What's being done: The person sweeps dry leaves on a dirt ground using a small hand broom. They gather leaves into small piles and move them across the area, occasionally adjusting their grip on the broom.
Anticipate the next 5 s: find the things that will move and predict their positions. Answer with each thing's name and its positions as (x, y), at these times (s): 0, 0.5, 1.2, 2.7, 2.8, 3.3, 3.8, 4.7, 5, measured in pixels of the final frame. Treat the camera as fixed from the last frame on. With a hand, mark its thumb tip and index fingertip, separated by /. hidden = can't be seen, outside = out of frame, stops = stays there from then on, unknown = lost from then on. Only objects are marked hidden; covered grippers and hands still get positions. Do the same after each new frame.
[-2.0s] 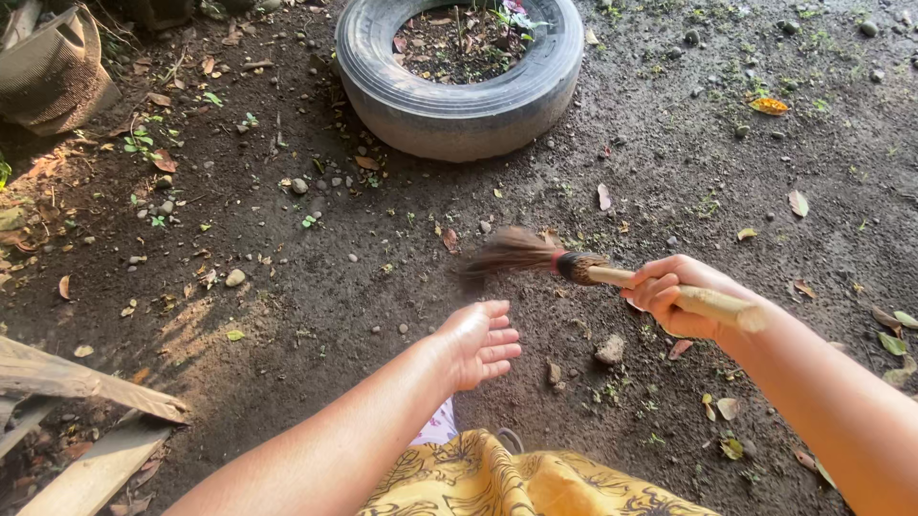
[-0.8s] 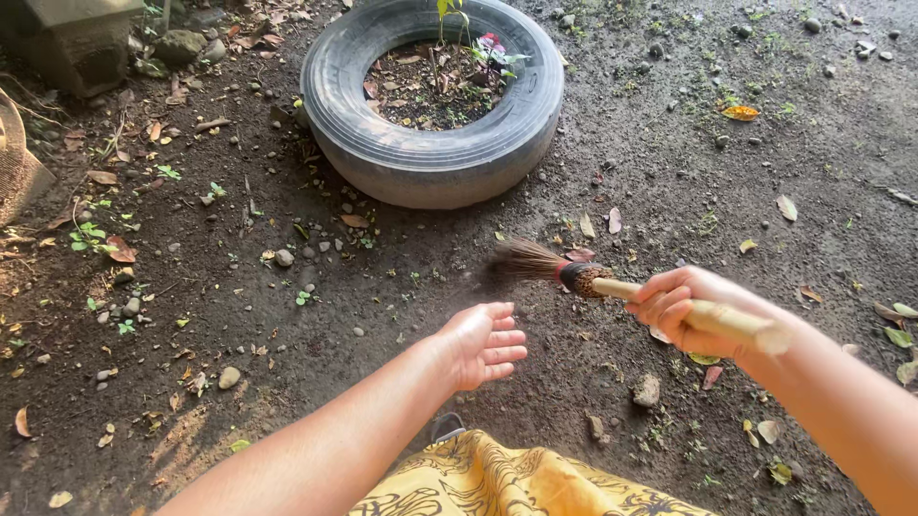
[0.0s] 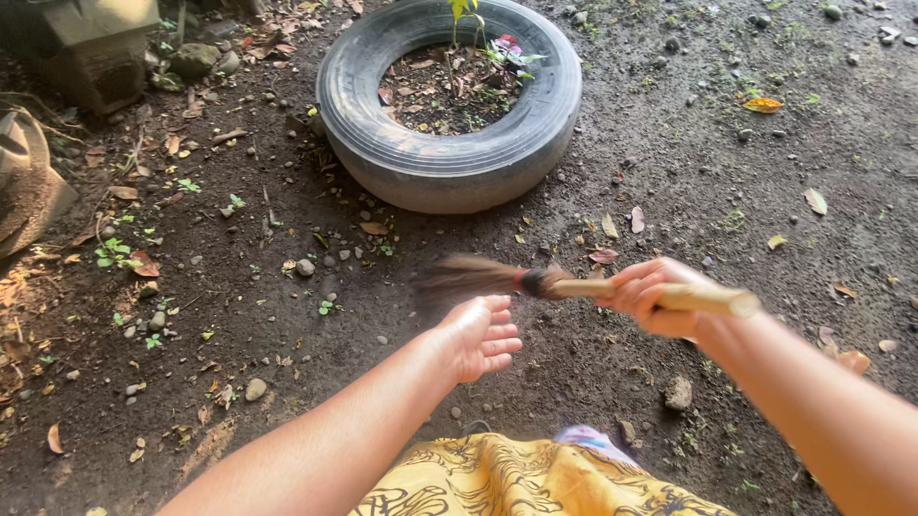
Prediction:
hand broom with wooden handle: (574, 288) (637, 283) (737, 272) (707, 270) (730, 253) (737, 204) (654, 231) (675, 231) (641, 220)
left hand: (503, 300)/(508, 316) (529, 301)/(533, 317) (611, 263)/(607, 281) (659, 253)/(653, 279) (672, 252)/(665, 276) (732, 196)/(734, 225) (683, 201)/(664, 242) (671, 191)/(659, 230) (626, 177)/(616, 209)
right hand: (620, 277)/(598, 290) (667, 284)/(657, 293) (762, 287)/(742, 289) (747, 260)/(725, 275) (765, 251)/(747, 262) (744, 200)/(744, 202) (678, 225)/(674, 219) (689, 217)/(685, 216) (647, 211)/(659, 213)

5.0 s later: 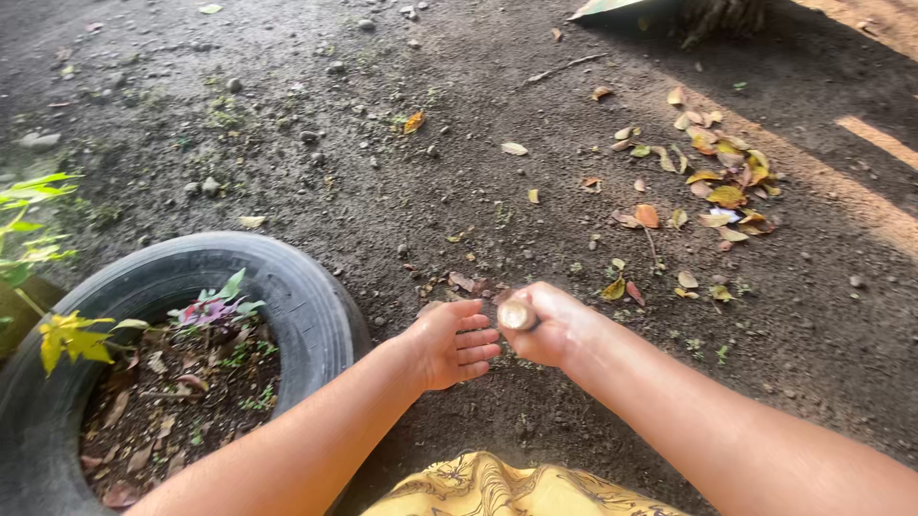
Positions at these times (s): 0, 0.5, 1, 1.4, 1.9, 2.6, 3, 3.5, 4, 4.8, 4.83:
hand broom with wooden handle: (515, 312) (501, 290) (430, 293) (458, 312) (493, 327) (575, 359) (575, 328) (673, 355) (614, 375) (628, 340) (639, 343)
left hand: (475, 304)/(487, 322) (436, 306)/(449, 322) (408, 321)/(425, 330) (421, 309)/(440, 323) (453, 317)/(469, 332) (539, 314)/(556, 333) (543, 308)/(564, 325) (605, 321)/(619, 341) (574, 312)/(582, 331) (567, 297)/(573, 321) (565, 298)/(572, 321)
right hand: (508, 302)/(519, 296) (489, 268)/(502, 273) (403, 280)/(408, 283) (454, 299)/(454, 300) (478, 312)/(491, 314) (565, 331)/(569, 329) (574, 313)/(576, 316) (659, 329)/(662, 330) (597, 356)/(603, 359) (619, 324)/(627, 329) (624, 326)/(634, 332)

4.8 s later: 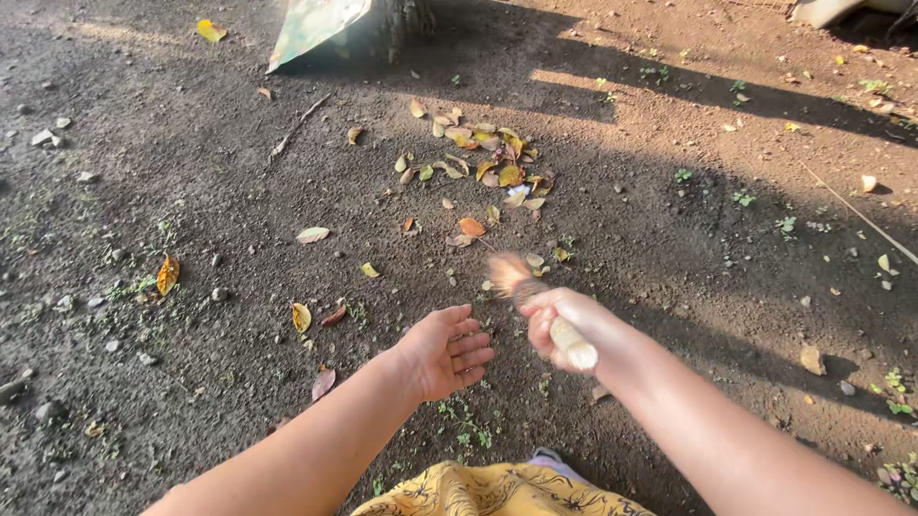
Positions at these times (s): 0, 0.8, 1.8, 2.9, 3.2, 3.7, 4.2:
hand broom with wooden handle: (542, 312) (471, 319) (538, 327) (506, 322) (538, 320) (607, 371) (651, 344)
left hand: (466, 308)/(478, 322) (458, 291)/(472, 319) (486, 303)/(489, 320) (483, 316)/(490, 331) (495, 318)/(502, 334) (535, 336)/(539, 349) (606, 323)/(594, 341)
right hand: (525, 306)/(533, 305) (488, 316)/(485, 324) (532, 335)/(537, 327) (531, 319)/(518, 329) (550, 333)/(536, 322) (583, 376)/(591, 370) (665, 359)/(653, 354)

